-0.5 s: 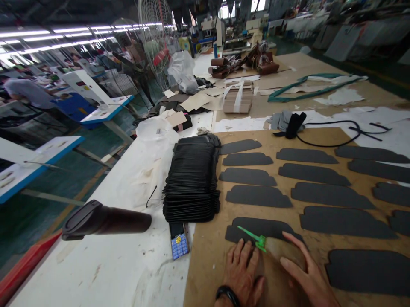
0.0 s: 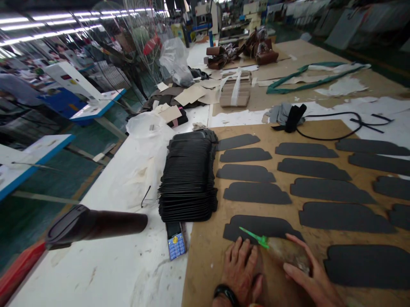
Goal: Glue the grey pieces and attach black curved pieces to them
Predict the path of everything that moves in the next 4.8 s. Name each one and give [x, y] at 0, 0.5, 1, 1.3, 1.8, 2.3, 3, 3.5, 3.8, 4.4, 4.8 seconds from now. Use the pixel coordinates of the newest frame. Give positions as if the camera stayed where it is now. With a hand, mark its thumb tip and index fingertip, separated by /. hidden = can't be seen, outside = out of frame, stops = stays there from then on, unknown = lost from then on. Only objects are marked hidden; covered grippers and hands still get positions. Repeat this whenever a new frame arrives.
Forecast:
glue squeeze bottle with green nozzle: [286, 253] [276, 250] [272, 249] [271, 249] [271, 246] [272, 243] [285, 246] [305, 252] [319, 256] [340, 271] [348, 284]
right hand: [289, 260]/[289, 240] [276, 256]/[280, 237] [272, 255]/[275, 240] [271, 254]/[274, 239] [270, 251]/[274, 239] [271, 247]/[276, 237] [284, 249]/[289, 238] [303, 254]/[310, 246] [317, 260]/[325, 252] [339, 273]/[347, 267] [344, 283]/[353, 278]

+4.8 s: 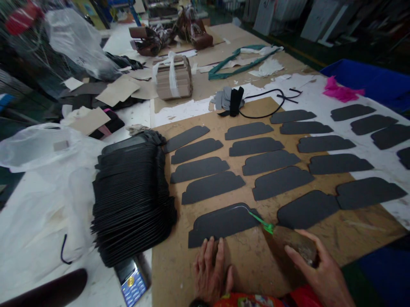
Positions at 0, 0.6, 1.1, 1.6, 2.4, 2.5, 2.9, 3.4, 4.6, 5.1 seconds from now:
glue squeeze bottle with green nozzle: [293, 242] [273, 220] [221, 198] [218, 197] [225, 190] [228, 189] [237, 188] [250, 188] [269, 199] [272, 198]
left hand: [233, 264]/[222, 241] [204, 255]/[209, 240] [199, 217]/[198, 201] [200, 216]/[198, 201] [200, 214]/[197, 200] [200, 215]/[198, 200] [197, 215]/[197, 199] [197, 213]/[197, 197] stops
right hand: [289, 245]/[296, 234] [273, 222]/[270, 214] [220, 201]/[223, 189] [217, 201]/[220, 190] [223, 192]/[228, 184] [226, 191]/[231, 182] [235, 191]/[240, 183] [247, 188]/[254, 183] [266, 197]/[274, 193] [268, 196]/[275, 191]

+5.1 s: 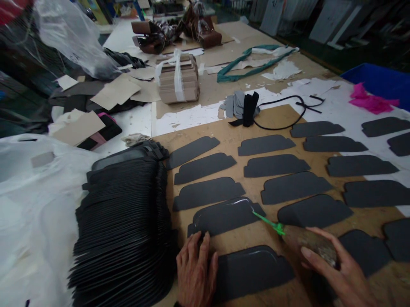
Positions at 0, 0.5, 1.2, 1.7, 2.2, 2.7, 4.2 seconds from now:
glue squeeze bottle with green nozzle: [307, 244] [256, 216] [213, 202] [225, 196] [246, 193] [262, 195] [209, 174]
left hand: [209, 252]/[209, 234] [194, 226]/[197, 213] [197, 222]/[197, 205] [198, 218]/[196, 202] [195, 218]/[195, 202] [197, 217]/[195, 201] [192, 194]/[189, 181]
right hand: [304, 244]/[308, 231] [254, 217]/[258, 205] [211, 207]/[215, 194] [223, 198]/[228, 187] [244, 195]/[250, 186] [258, 196]/[266, 189] [207, 176]/[211, 167]

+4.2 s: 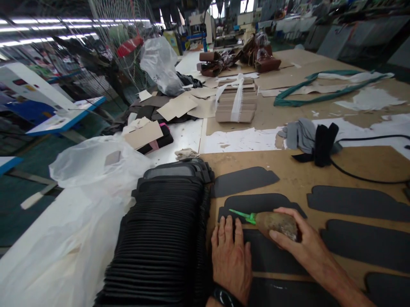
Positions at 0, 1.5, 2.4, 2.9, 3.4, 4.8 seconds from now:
glue squeeze bottle with green nozzle: [274, 225] [336, 225] [351, 233] [262, 189] [255, 190] [293, 181]
left hand: [242, 242]/[239, 220] [236, 237]/[238, 219] [236, 235]/[238, 221] [242, 208]/[233, 194] [244, 210]/[234, 195] [240, 209]/[234, 194]
right hand: [273, 229]/[275, 213] [333, 225]/[339, 216] [367, 228]/[357, 230] [260, 190]/[263, 180] [253, 192]/[256, 182] [289, 180]/[292, 173]

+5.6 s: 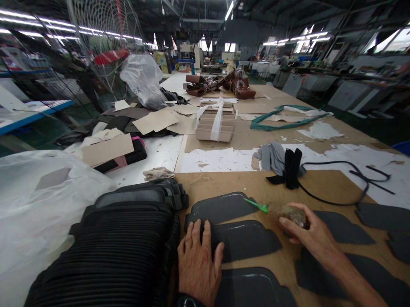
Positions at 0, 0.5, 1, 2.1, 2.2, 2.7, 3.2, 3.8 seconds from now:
glue squeeze bottle with green nozzle: [285, 217] [306, 232] outside hidden hidden hidden hidden hidden
left hand: [214, 244]/[209, 224] [211, 238]/[209, 222] [207, 235]/[208, 223] unknown
right hand: [281, 216]/[286, 207] [311, 226]/[303, 225] outside unknown

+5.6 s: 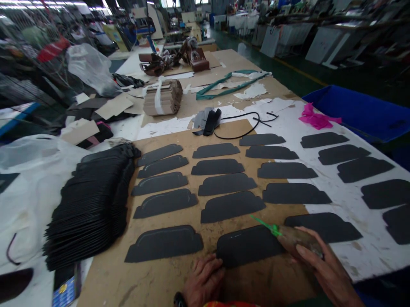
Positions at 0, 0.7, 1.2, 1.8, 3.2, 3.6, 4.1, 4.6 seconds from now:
glue squeeze bottle with green nozzle: hidden [241, 215] [253, 209] [283, 210] [230, 188] [242, 186] [268, 186] [277, 192]
left hand: [217, 277]/[224, 267] [219, 234]/[219, 219] [219, 233]/[219, 218] [217, 232]/[219, 217] [213, 205]/[213, 193] [211, 205]/[213, 193] stops

